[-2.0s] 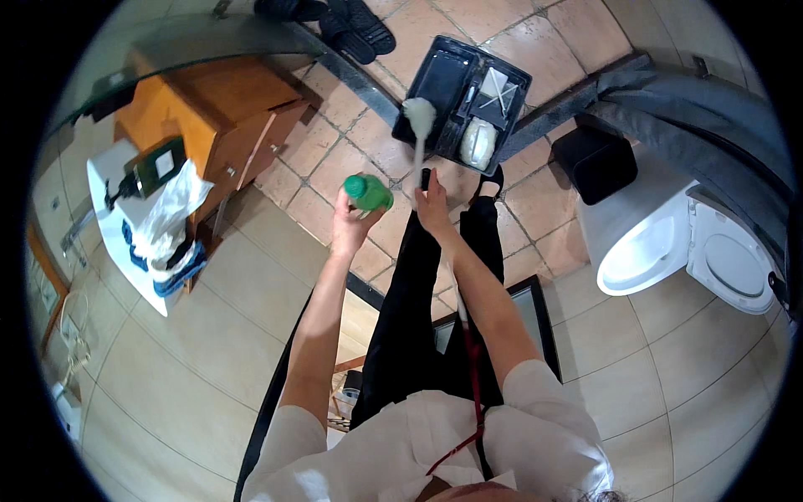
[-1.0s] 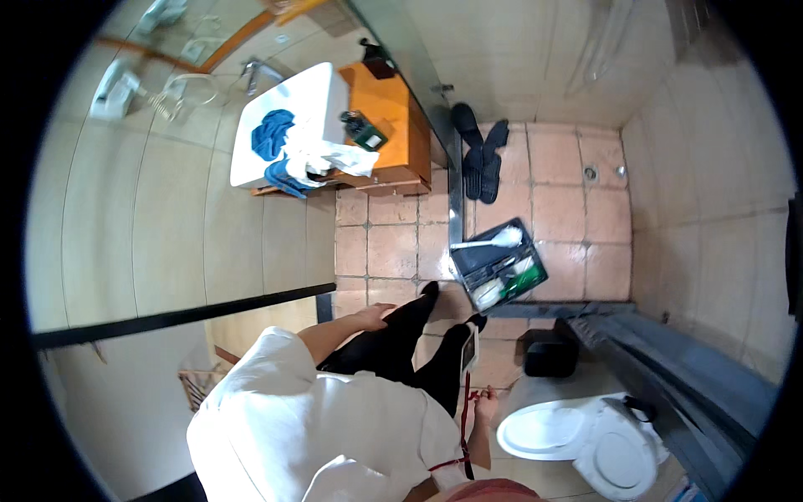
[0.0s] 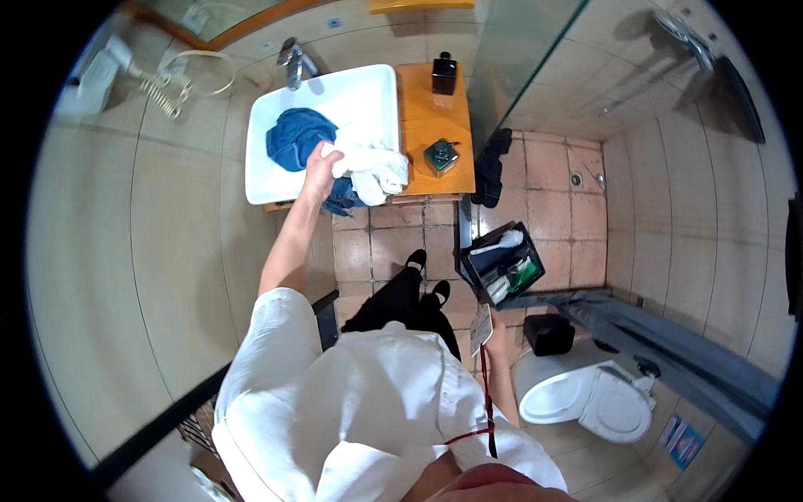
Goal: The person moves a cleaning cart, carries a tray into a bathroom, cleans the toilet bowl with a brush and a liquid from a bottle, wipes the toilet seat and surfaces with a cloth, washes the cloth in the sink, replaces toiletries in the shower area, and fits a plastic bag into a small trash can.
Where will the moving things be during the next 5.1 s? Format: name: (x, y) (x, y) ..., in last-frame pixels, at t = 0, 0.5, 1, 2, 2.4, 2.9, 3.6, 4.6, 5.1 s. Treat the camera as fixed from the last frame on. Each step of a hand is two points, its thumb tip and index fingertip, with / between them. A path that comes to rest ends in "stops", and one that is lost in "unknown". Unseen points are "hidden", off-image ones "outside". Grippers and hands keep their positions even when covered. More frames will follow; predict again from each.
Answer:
white cloth: (369, 169) (372, 159) (324, 145) (314, 135) (301, 123) (304, 122) (323, 119) (303, 119) (308, 109)
blue cloth: (302, 142) (312, 143) (268, 135) stops
left hand: (350, 150)/(347, 140) (352, 175)/(341, 164) (309, 141)/(316, 139) (296, 109)/(315, 111) (292, 101)/(310, 100) (296, 115)/(310, 109) (317, 110)/(330, 106) (311, 110)/(320, 108) (317, 109)/(327, 111)
right hand: (483, 315)/(485, 305) (387, 158)/(380, 159) (329, 142)/(337, 141) (310, 119)/(318, 120) (299, 119)/(311, 108) (319, 91)/(325, 87) (335, 94)/(338, 101) (313, 111)/(320, 99) (318, 114)/(332, 97)

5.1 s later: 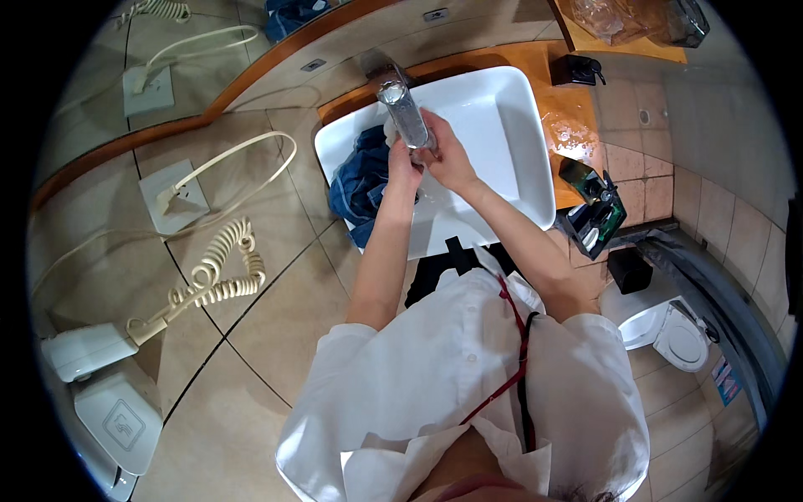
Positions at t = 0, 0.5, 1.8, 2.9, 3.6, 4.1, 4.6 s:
white cloth: (404, 141) (415, 144) (414, 179) (416, 191) (426, 203) (434, 179) (442, 203)
left hand: (404, 127)/(415, 123) (407, 128)/(415, 120) (413, 157)/(418, 149) (429, 156)/(429, 159) (415, 188)/(445, 170) (453, 159)/(449, 170) (446, 181)/(441, 188)
right hand: (421, 144)/(431, 115) (420, 124)/(422, 107) (410, 183)/(399, 174) (401, 198)/(402, 195) (421, 199)/(404, 208) (411, 198)/(419, 199) (438, 223)/(459, 203)

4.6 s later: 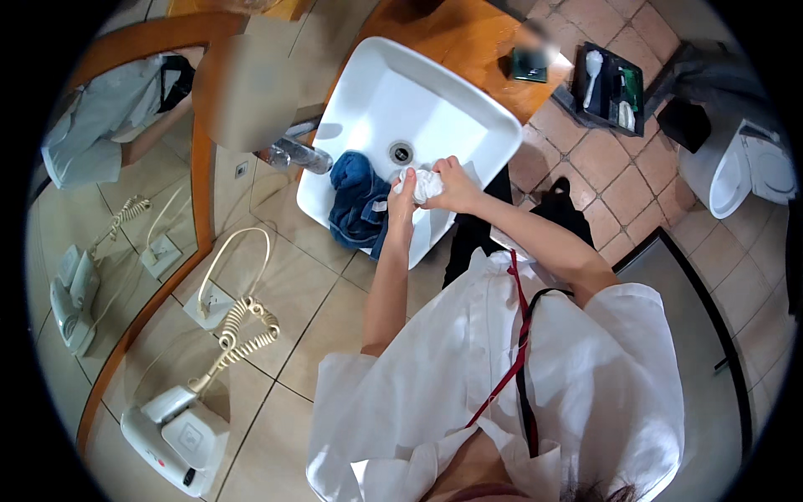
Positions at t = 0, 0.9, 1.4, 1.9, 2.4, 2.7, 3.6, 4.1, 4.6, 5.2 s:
white cloth: (422, 184) (696, 291) (733, 275) (726, 248) (731, 259) (760, 250) (738, 217) (758, 189) (748, 187) (741, 143)
white toilet seat: (770, 169) (770, 169) (770, 169) (770, 169) (770, 153) (760, 186) (732, 183) (733, 186) (733, 186) (740, 186)
left hand: (406, 167)/(417, 172) (690, 232)/(690, 224) (745, 282)/(742, 279) (751, 242)/(748, 219) unknown
right hand: (427, 205)/(440, 174) (702, 297)/(698, 292) (729, 286)/(725, 276) (731, 259)/(732, 243) (736, 273)/(732, 257) (760, 258)/(757, 248) (740, 231)/(740, 218) (752, 196)/(755, 188) (747, 181)/(745, 178) (744, 153)/(743, 146)

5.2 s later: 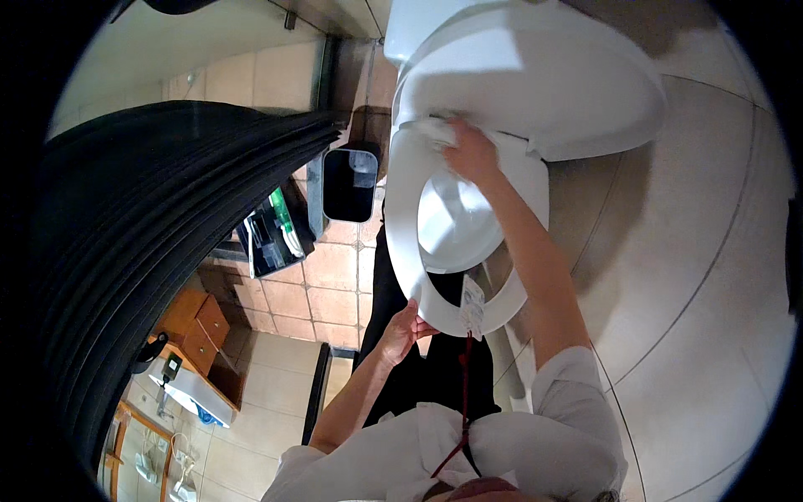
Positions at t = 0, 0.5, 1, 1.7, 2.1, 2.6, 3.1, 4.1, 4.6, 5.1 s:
white cloth: (442, 133) (471, 94) (618, 227) (620, 121) (463, 65) (481, 147) (523, 141) (445, 151) (403, 271) (489, 253)
white toilet seat: (464, 228) (464, 231) (506, 191) (542, 112) stops
left hand: (412, 299)/(436, 304) (406, 300)/(427, 307) (442, 178)/(472, 196) (324, 237)/(336, 234) (346, 253)/(356, 254) (343, 251)/(352, 250) (376, 250)/(381, 251) (342, 246)/(348, 249) (328, 226)/(335, 225) (543, 27)/outside
right hand: (457, 149)/(459, 127) (456, 120)/(438, 107) (607, 240)/(620, 220) (598, 119)/(621, 112) (433, 103)/(440, 87) (471, 165)/(462, 152) (510, 179)/(511, 153) (434, 150)/(457, 150) (407, 277)/(401, 262) (472, 268)/(479, 255)

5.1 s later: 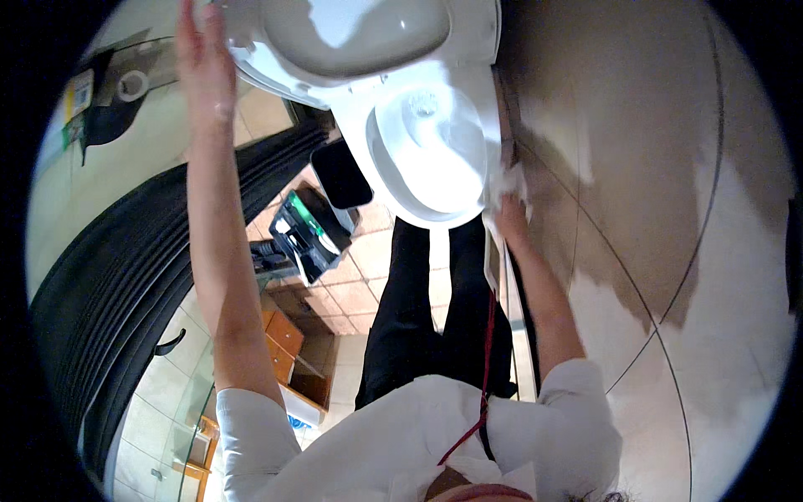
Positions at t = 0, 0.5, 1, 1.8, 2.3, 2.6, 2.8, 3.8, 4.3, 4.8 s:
white cloth: (512, 188) (539, 224) (407, 218) (393, 47) outside outside outside hidden hidden outside
white toilet lid: (364, 28) (409, 159) (443, 152) (441, 162) (437, 163) (422, 158) (400, 125) (429, 37) (424, 36) (406, 32)
left hand: (204, 3)/outside (362, 256)/(360, 228) (400, 251)/(404, 240) (413, 265)/(394, 247) (400, 257)/(386, 237) (365, 259)/(355, 227) (324, 230)/(318, 193) (249, 127)/(246, 111) (247, 123)/(247, 108) (251, 100)/(254, 87)
right hand: (499, 211)/(504, 195) (537, 240)/(543, 223) (427, 227)/(404, 226) (394, 64)/(393, 45) outside outside outside outside outside outside

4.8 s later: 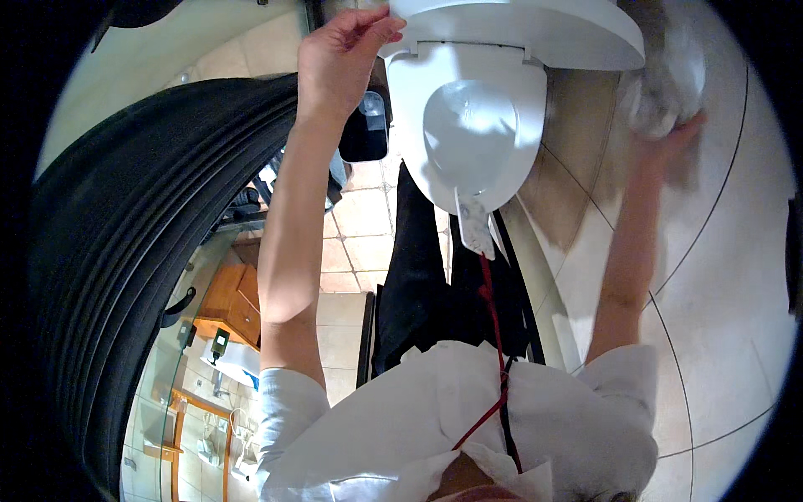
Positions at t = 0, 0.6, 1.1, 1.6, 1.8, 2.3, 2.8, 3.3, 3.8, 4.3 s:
white cloth: (665, 82) (380, 102) (520, 227) (478, 216) (419, 237) (304, 348) (285, 370) (254, 368) (242, 354) (236, 363)
white toilet lid: (514, 28) (501, 30) (492, 125) (478, 105) stops
left hand: (389, 26)/(390, 14) (371, 2)/outside (396, 150)/(395, 121) (455, 226)/(439, 192) (389, 259)/(388, 237) (310, 362)/(291, 343) (282, 379)/(280, 363) (249, 377)/(250, 370) (233, 357)/(233, 355) (222, 341)/(219, 339)
right hand: (698, 96)/(668, 58) (380, 139)/(378, 113) (535, 212)/(543, 204) (491, 209)/(488, 193) (425, 213)/(415, 197) (300, 344)/(299, 330) (284, 332)/(285, 322) (283, 270)/(288, 261) (279, 291)/(283, 287) (204, 351)/(196, 343)

